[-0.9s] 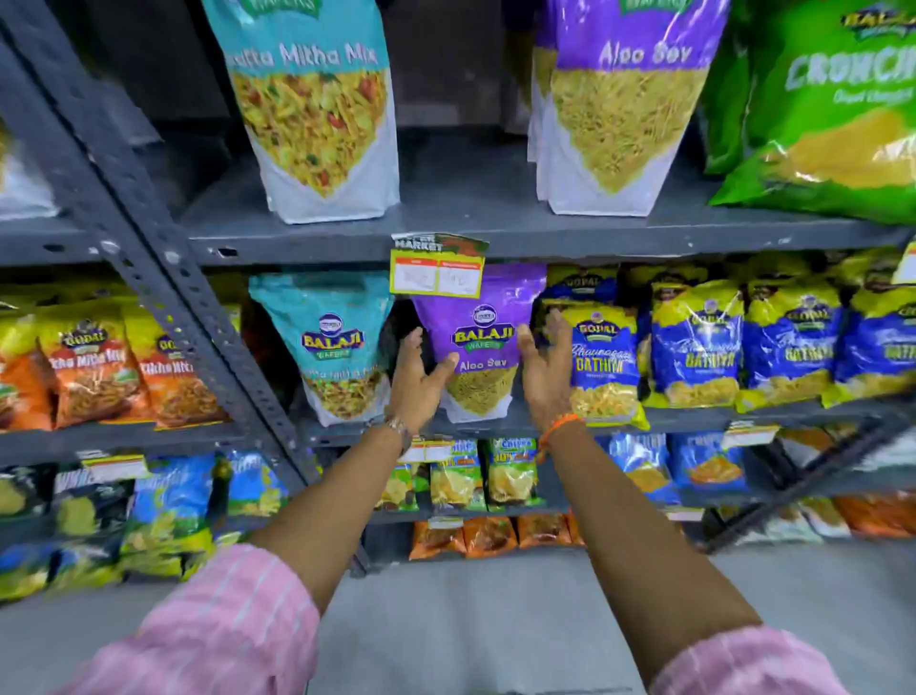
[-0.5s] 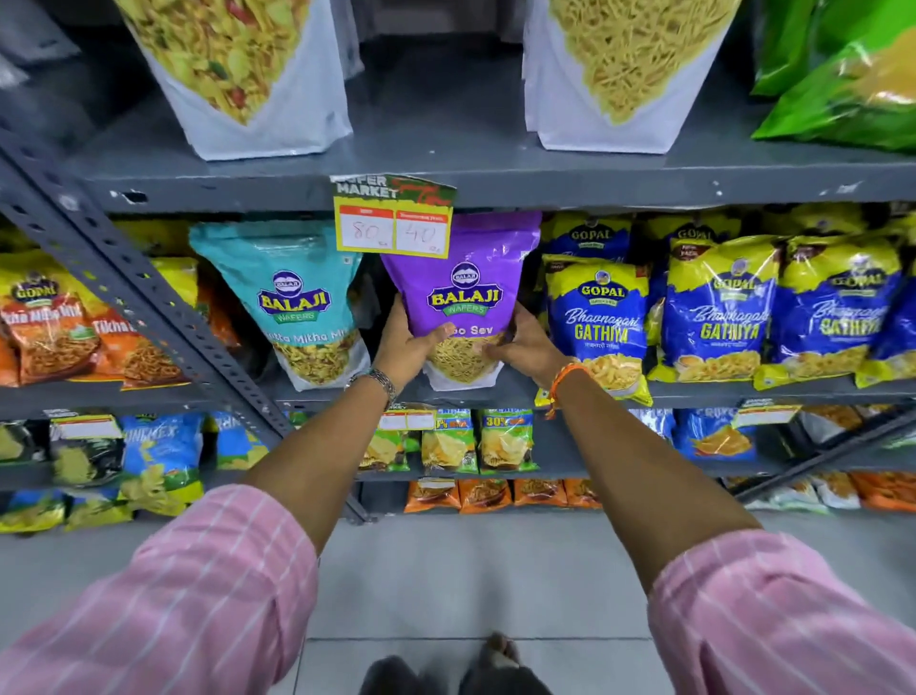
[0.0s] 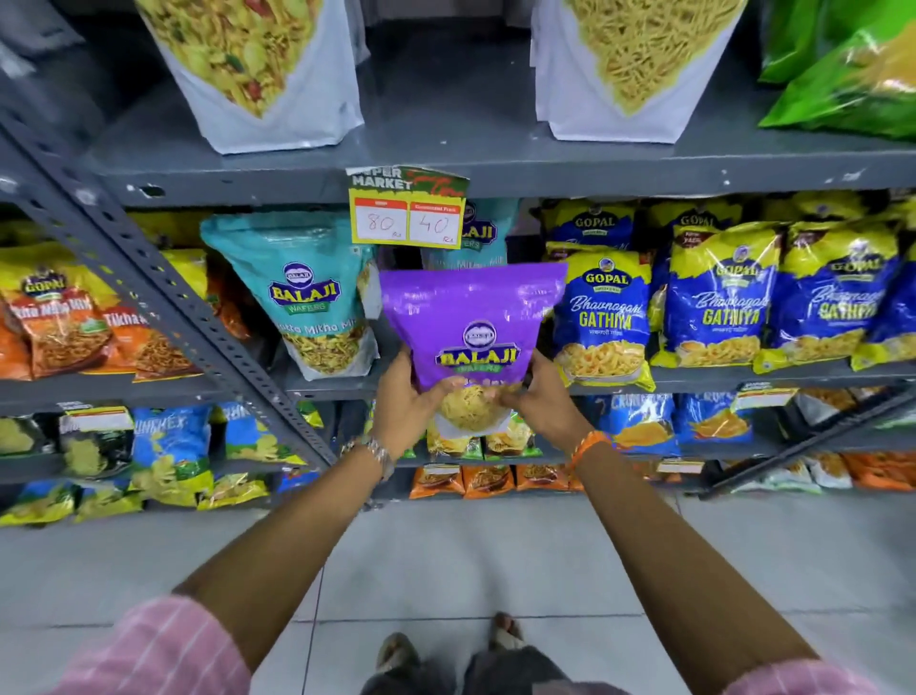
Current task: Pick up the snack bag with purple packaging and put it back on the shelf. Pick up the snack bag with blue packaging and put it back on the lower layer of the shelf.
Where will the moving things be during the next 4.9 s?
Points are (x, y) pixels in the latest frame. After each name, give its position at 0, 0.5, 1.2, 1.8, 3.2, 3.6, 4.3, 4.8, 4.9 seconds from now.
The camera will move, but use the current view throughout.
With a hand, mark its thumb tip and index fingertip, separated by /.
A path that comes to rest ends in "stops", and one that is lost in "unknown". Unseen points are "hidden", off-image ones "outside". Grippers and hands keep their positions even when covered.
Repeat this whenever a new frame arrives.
purple Balaji Aloo Sev bag: (474, 350) (449, 211) outside outside outside stops
teal Balaji Khatta Mitha bag: (258, 36) (258, 36) (258, 36) (258, 36) outside (247, 271) (460, 316) (465, 294) (464, 291)
left hand: (464, 373)/(436, 346) (430, 262)/(400, 232) outside outside outside (204, 359)/(168, 310) (439, 351)/(413, 332) (444, 324)/(420, 299) (444, 321)/(420, 297)
right hand: (486, 397)/(496, 357) (490, 309)/(508, 237) outside outside (191, 38)/outside (300, 369)/(333, 289) (477, 368)/(501, 336) (483, 342)/(505, 309) (483, 338)/(506, 308)

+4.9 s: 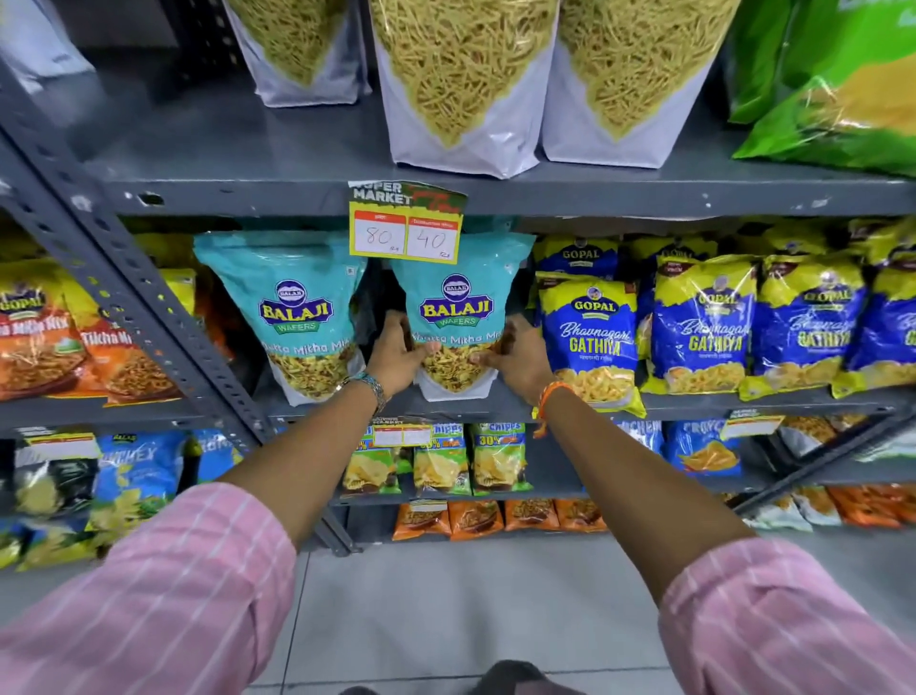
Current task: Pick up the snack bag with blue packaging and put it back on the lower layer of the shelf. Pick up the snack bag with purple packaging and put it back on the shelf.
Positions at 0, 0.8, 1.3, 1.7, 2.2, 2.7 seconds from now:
purple Balaji Aloo Sev bag: (464, 43) (464, 43) (490, 38) (472, 28) (306, 18) (294, 31)
left hand: (436, 344)/(412, 320) (414, 333)/(406, 303) (419, 32)/outside (394, 34)/outside (189, 27)/outside (175, 45)/(154, 3)
right hand: (475, 362)/(498, 333) (551, 213)/(597, 182) (472, 42)/outside (445, 34)/outside (257, 35)/outside (229, 51)/(285, 0)

